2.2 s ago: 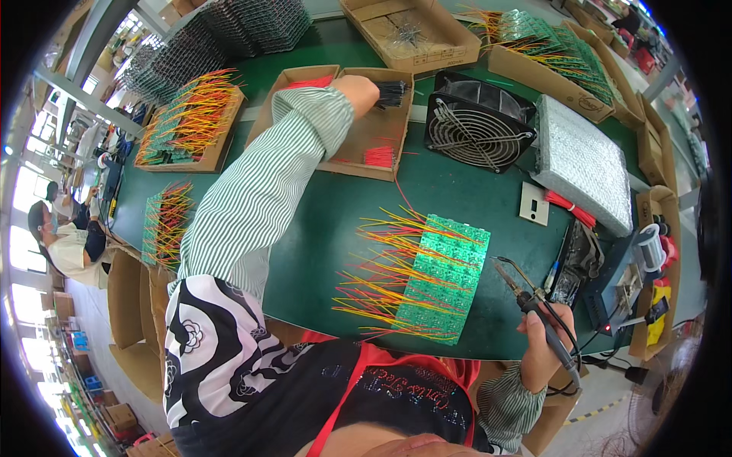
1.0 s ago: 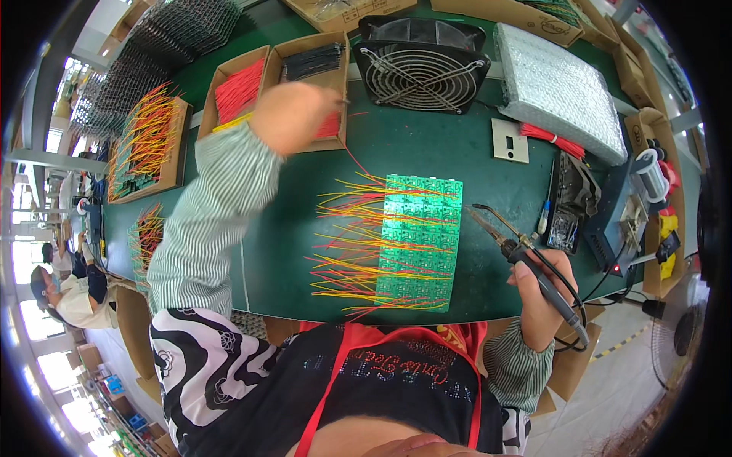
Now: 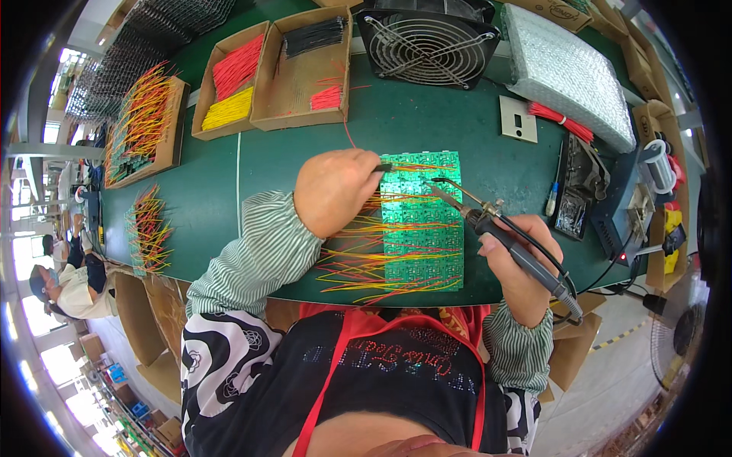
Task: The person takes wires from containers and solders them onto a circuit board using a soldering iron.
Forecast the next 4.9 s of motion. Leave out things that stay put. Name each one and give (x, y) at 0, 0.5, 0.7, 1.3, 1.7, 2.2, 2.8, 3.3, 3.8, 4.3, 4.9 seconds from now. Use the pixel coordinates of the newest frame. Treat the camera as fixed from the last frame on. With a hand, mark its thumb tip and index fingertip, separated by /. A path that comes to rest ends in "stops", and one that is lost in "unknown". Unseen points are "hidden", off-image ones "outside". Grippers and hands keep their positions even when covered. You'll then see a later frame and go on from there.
grey soldering iron with solder feed tube: (506, 241) (479, 217) (478, 214) (488, 216) (501, 224) (495, 215) (512, 223) (517, 220) (521, 219) (533, 223) (529, 221)
bunch of short black wires: (382, 168) (370, 164) (370, 165) (372, 165) (344, 131) (395, 165) (381, 147) (416, 162) (425, 161) (434, 160) (436, 164)
left hand: (378, 178)/(370, 173) (380, 176)/(368, 169) (381, 177)/(370, 173) (381, 178)/(371, 172) (350, 139)/(346, 130) (399, 175)/(390, 168) (383, 152)/(374, 143) (420, 174)/(410, 164) unknown
right hand: (485, 237)/(498, 226) (459, 214)/(468, 204) (459, 213)/(467, 201) (468, 215)/(477, 205) (484, 221)/(490, 212) (479, 210)/(485, 204) (497, 218)/(503, 211) (501, 216)/(507, 209) (505, 214)/(512, 207) (519, 218)/(525, 210) (515, 217)/(521, 210)

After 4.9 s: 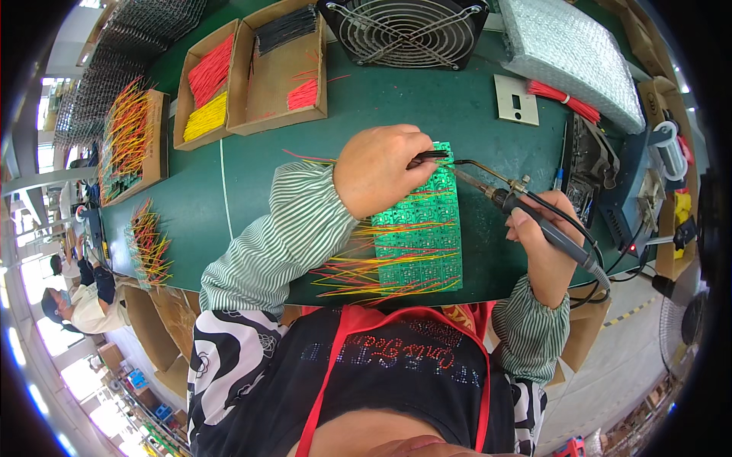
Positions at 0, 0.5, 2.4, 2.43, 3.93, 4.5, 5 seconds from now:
grey soldering iron with solder feed tube: (532, 217) (535, 242) (501, 257) (500, 257) (507, 263) (521, 270) (516, 254)
bunch of short black wires: (427, 157) (408, 150) (380, 203) (381, 202) (359, 188) (376, 188) (404, 191)
left hand: (431, 168)/(420, 157) (408, 157)/(401, 147) (381, 209)/(374, 200) (384, 208)/(377, 199) (369, 198)/(362, 190) (383, 198)/(375, 187) (411, 201)/(403, 190)
right hand: (516, 213)/(523, 204) (521, 239)/(529, 228) (482, 254)/(492, 244) (481, 254)/(492, 244) (481, 256)/(488, 243) (498, 263)/(506, 251) (495, 248)/(507, 240)

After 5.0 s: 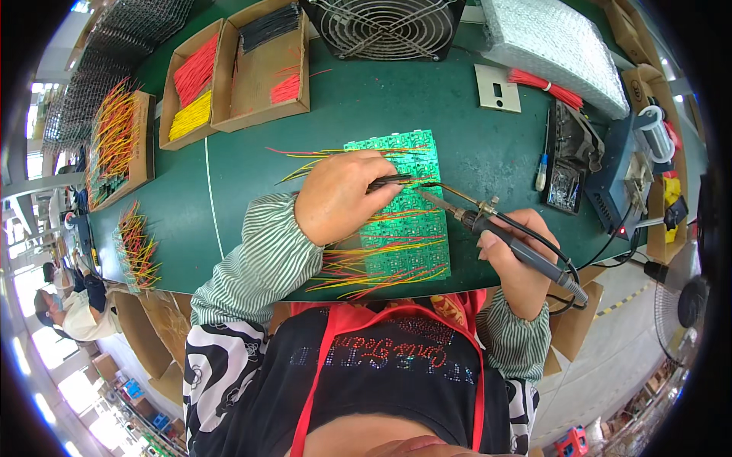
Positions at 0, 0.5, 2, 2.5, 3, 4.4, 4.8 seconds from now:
grey soldering iron with solder feed tube: (503, 239) (505, 237) (523, 242) (488, 278) (467, 267) (499, 273) (510, 272)
bunch of short black wires: (388, 181) hidden (413, 175) (348, 221) (348, 220) (359, 215) (366, 202)
right hand: (482, 234)/(494, 225) (485, 234)/(496, 225) (507, 239)/(516, 230) (467, 277)/(478, 265) (445, 268)/(455, 256) (479, 272)/(490, 260) (494, 274)/(503, 262)

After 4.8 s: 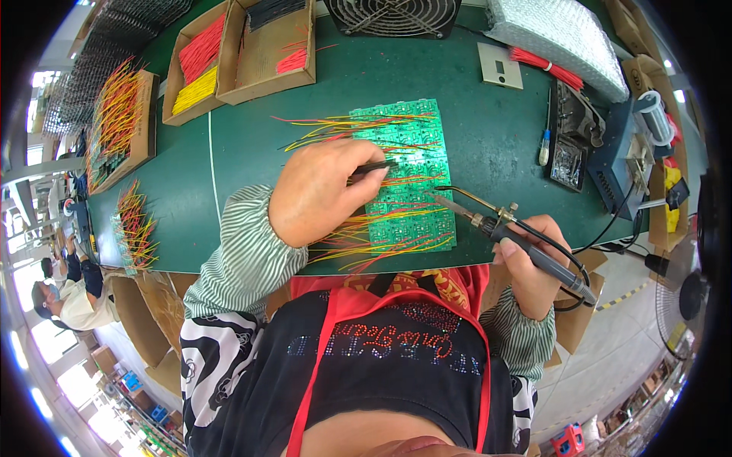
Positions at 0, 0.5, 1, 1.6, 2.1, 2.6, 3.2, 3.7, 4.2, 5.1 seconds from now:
grey soldering iron with solder feed tube: (517, 242) (535, 251) (532, 250) (531, 251) (527, 254) (530, 253) (541, 253) (544, 245) (544, 244) (550, 242)
bunch of short black wires: (371, 168) (426, 175) (426, 183) (425, 187) (423, 192) (416, 192) (414, 189) (420, 185) stops
left hand: (380, 179)/(371, 166) (435, 196)/(424, 185) (433, 208)/(424, 196) (430, 214)/(421, 202) (425, 215)/(423, 205) (417, 213)/(413, 204) (419, 212)/(417, 204) (424, 212)/(422, 201) (430, 206)/(425, 195) (428, 207)/(426, 192)
right hand: (501, 244)/(509, 232) (525, 248)/(529, 238) (516, 248)/(521, 238) (512, 251)/(517, 239) (508, 254)/(514, 242) (507, 252)/(513, 241) (524, 249)/(524, 240) (536, 243)/(537, 235) (537, 241)/(539, 233) (542, 239)/(544, 231)

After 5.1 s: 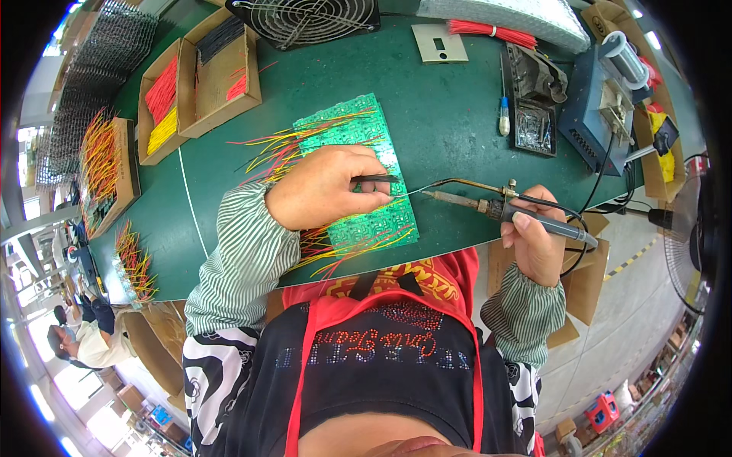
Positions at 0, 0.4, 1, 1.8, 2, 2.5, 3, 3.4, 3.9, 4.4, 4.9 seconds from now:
grey soldering iron with solder feed tube: (525, 216) (513, 229) (514, 206) (500, 201) (490, 209) (492, 214) (459, 223) (455, 220) (470, 224) (483, 224) (478, 220)
bunch of short black wires: (373, 178) (372, 179) (199, 122) (254, 127) (307, 176) (329, 174) (331, 185) (334, 184) (335, 183) (343, 181) (351, 179)
left hand: (384, 202)/(381, 188) (381, 197)/(373, 184) (210, 132)/(200, 133) (267, 130)/(264, 128) (315, 178)/(308, 169) (340, 182)/(332, 171) (339, 195)/(331, 185) (342, 195)/(330, 187) (341, 195)/(330, 188) (347, 187)/(339, 179) (359, 188)/(349, 180)
right hand: (515, 214)/(517, 205) (494, 225)/(505, 213) (502, 202)/(510, 191) (482, 204)/(494, 188) (470, 211)/(480, 193) (468, 214)/(478, 200) (432, 226)/(443, 210) (430, 224)/(441, 210) (444, 225)/(454, 209) (456, 222)/(468, 211) (454, 218)/(462, 205)

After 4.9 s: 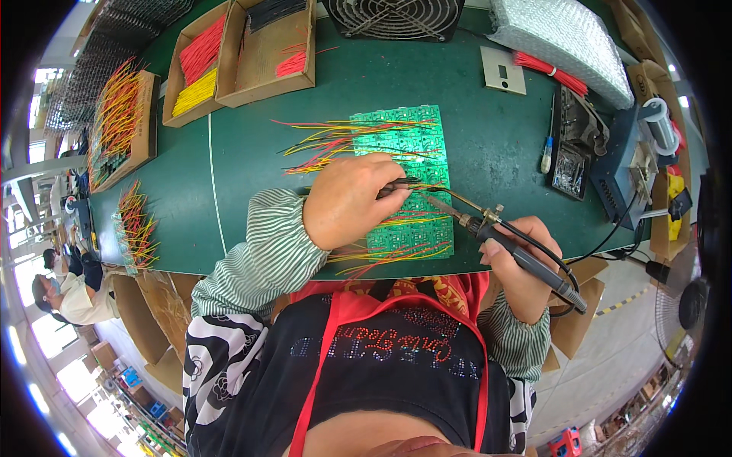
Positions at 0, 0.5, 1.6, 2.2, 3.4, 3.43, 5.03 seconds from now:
grey soldering iron with solder feed tube: (510, 248) (523, 253) (529, 251) (498, 280) (475, 272) (476, 272) (493, 276)
bunch of short black wires: (397, 184) (386, 177) hidden (370, 236) (360, 218) (360, 218) (382, 217)
left hand: (404, 195)/(394, 185) (389, 178)/(380, 169) unknown
right hand: (489, 242)/(498, 231) (504, 247)/(514, 237) (517, 249)/(525, 240) (482, 281)/(495, 269) (450, 271)/(461, 261) (451, 271)/(462, 262) (469, 273)/(480, 262)

